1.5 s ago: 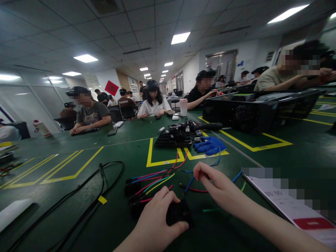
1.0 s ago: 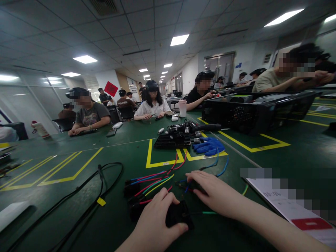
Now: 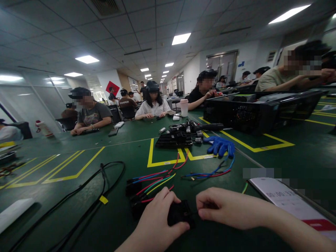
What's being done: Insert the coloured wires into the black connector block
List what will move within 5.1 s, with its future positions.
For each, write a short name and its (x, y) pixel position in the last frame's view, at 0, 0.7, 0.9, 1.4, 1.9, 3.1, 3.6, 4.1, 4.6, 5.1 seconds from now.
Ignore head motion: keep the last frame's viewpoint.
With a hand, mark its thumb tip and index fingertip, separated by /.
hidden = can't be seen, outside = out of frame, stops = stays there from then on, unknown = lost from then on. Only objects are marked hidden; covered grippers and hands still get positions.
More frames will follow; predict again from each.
black connector block: (181, 213) (180, 214) (181, 213) (183, 213) (186, 208) stops
green wire: (245, 188) (237, 186) (237, 186) (239, 186) (238, 182) (244, 185) stops
left hand: (185, 229)/(180, 208) (185, 230)/(180, 208) (185, 229)/(179, 209) (188, 228)/(181, 205) (187, 221)/(182, 205) (190, 221)/(181, 205) stops
right hand: (200, 214)/(206, 220) (200, 214)/(205, 220) (201, 214)/(205, 219) (200, 212)/(207, 219) (202, 208)/(207, 219) (202, 206)/(206, 222) stops

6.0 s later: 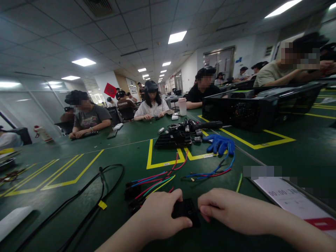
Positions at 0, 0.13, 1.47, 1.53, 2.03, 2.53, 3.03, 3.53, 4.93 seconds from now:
right hand: (204, 209)/(210, 223) (204, 209)/(210, 224) (205, 209)/(211, 224) (205, 209)/(211, 225) (197, 208)/(204, 224) stops

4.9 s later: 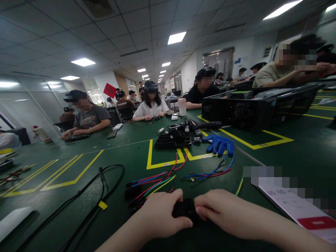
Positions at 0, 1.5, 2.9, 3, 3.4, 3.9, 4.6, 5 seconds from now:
black connector block: (185, 209) (185, 210) (185, 211) (185, 211) (185, 211) (186, 211) (195, 210) (199, 176)
green wire: (239, 187) (243, 187) (236, 185) (235, 184) (236, 184) (231, 179) (227, 168) (227, 168)
left hand: (192, 227)/(182, 208) (192, 227)/(182, 208) (192, 227)/(182, 208) (192, 227)/(182, 208) (192, 227)/(182, 208) (190, 226)/(182, 208) (191, 224)/(183, 192) (143, 213)/(147, 195)
right hand: (200, 209)/(206, 223) (200, 209)/(207, 223) (198, 206)/(205, 221) (198, 206)/(205, 221) (196, 195)/(206, 210) (201, 192)/(192, 196) (205, 224)/(187, 204) (205, 179)/(197, 166)

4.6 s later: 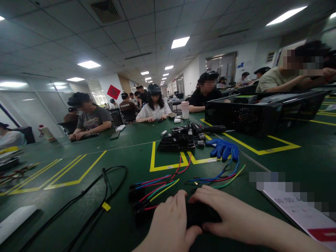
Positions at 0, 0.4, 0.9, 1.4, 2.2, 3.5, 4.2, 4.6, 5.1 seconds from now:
black connector block: (200, 214) (203, 179) (202, 178) (204, 177) (203, 182) stops
black connector block with coloured wires: (142, 213) (135, 209) (150, 243) (166, 229) (187, 210) (195, 212) stops
red wire: hidden hidden (183, 194) (201, 187) (232, 175) (238, 174) (254, 180) (249, 177) (252, 180)
left hand: (196, 229)/(186, 196) (147, 216)/(150, 197) (152, 249)/(161, 247) unknown
right hand: (210, 229)/(191, 208) (209, 183)/(201, 169) (208, 181)/(200, 169) (208, 180)/(203, 168) (202, 205)/(197, 204) (207, 199)/(208, 206) (212, 198)/(215, 205) stops

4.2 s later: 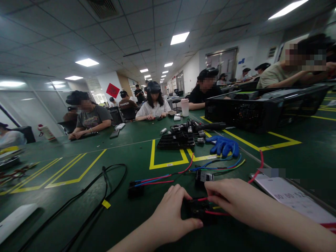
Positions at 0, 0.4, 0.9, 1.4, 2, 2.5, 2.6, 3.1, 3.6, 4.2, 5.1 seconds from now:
red wire: (254, 177) (250, 174) (252, 176) (254, 179) (249, 174) (250, 175) (257, 182) (257, 182) (253, 180) (200, 184) (238, 168)
right hand: (212, 195)/(215, 202) (212, 194)/(215, 202) (212, 193)/(214, 201) (212, 193)/(214, 201) (211, 192)/(214, 200) (212, 192)/(214, 200) (212, 193)/(215, 201) (212, 193)/(214, 200) (211, 192)/(214, 199) (208, 183)/(211, 192) (213, 165)/(210, 169)

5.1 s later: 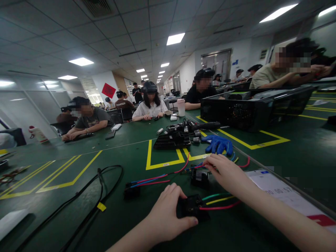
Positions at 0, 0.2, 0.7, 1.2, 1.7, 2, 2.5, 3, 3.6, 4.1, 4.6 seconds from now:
black connector block with coloured wires: (190, 206) (190, 207) (187, 205) (184, 203) (183, 205) (180, 205) stops
red wire: (231, 166) (240, 165) (235, 171) stops
left hand: (195, 224)/(186, 204) (195, 224)/(186, 205) (190, 222)/(183, 203) (187, 220)/(183, 201) (190, 219)/(185, 200) (187, 221)/(182, 201) (182, 221)/(182, 202) (185, 223)/(183, 202) stops
right hand: (207, 163)/(204, 168) (206, 164)/(201, 164) (206, 193)/(213, 201) (205, 193)/(210, 199) (204, 196)/(211, 202) (200, 196)/(203, 203) (200, 198)/(202, 202) (200, 197)/(205, 202) (199, 195)/(206, 202) stops

